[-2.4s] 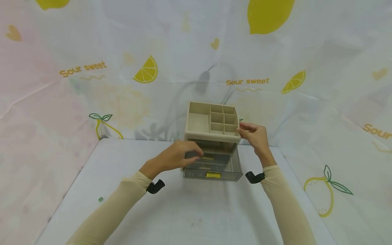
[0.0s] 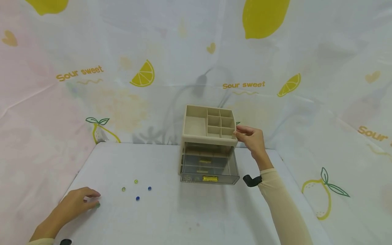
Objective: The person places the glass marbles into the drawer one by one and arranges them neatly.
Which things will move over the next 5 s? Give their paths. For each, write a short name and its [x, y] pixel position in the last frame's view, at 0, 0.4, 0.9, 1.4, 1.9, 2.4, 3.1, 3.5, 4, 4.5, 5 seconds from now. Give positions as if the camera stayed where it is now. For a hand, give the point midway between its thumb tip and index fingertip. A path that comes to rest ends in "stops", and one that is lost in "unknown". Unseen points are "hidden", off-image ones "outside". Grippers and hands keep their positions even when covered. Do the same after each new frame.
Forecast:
green glass marble: [98, 205] [99, 204] hidden hidden hidden [111, 192] [128, 182] [140, 172] [149, 164] [158, 158] [166, 153]
left hand: [94, 202] [96, 206] [97, 203] [97, 204] [97, 203] [105, 194] [123, 183] [135, 173] [145, 165] [154, 159] [162, 155]

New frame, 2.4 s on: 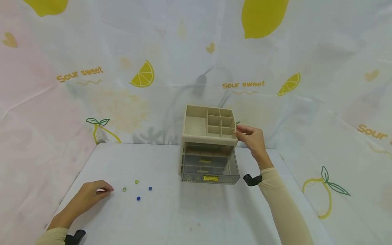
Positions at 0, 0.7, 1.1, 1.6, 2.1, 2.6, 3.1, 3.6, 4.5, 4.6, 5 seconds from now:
green glass marble: [111, 192] [128, 182] [141, 172] [149, 164] [158, 158] [167, 154] [178, 153] [192, 158] [208, 165] [209, 166] [209, 169]
left hand: [106, 194] [123, 183] [136, 174] [146, 165] [154, 159] [162, 155] [174, 155] [188, 160] [205, 168] [206, 169] [207, 171]

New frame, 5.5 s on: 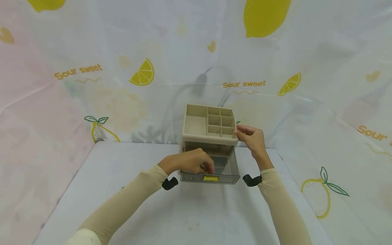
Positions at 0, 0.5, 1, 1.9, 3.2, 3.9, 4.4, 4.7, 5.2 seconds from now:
left hand: [206, 175] [205, 176] [207, 176] [197, 168] [145, 167] [115, 186] [118, 189] [120, 189] [125, 187]

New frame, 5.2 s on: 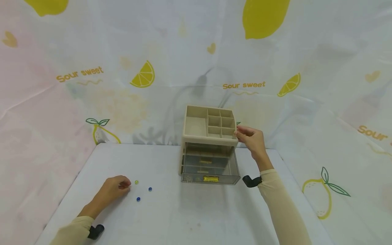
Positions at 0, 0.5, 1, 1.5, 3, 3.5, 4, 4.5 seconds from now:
clear yellowish glass marble: [129, 187] [129, 187] [130, 187] [129, 187] [150, 165] [160, 160] [163, 159] [168, 156]
left hand: [126, 188] [124, 189] [125, 189] [125, 188] [146, 167] [157, 161] [160, 159] [165, 156]

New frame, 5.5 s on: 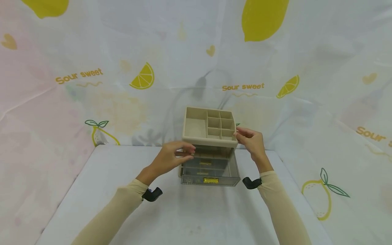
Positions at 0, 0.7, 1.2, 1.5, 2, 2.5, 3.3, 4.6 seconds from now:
clear yellowish glass marble: [193, 154] [208, 164] [211, 171] hidden hidden hidden hidden hidden
left hand: [190, 155] [206, 166] [210, 172] [213, 175] [211, 178] [210, 177] [211, 172] [196, 162]

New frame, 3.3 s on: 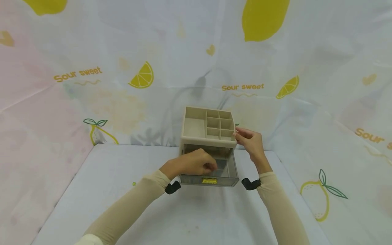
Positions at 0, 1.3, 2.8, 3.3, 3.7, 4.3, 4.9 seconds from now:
left hand: [210, 172] [195, 162] [148, 168] [138, 176] [130, 177] [130, 185] [129, 186]

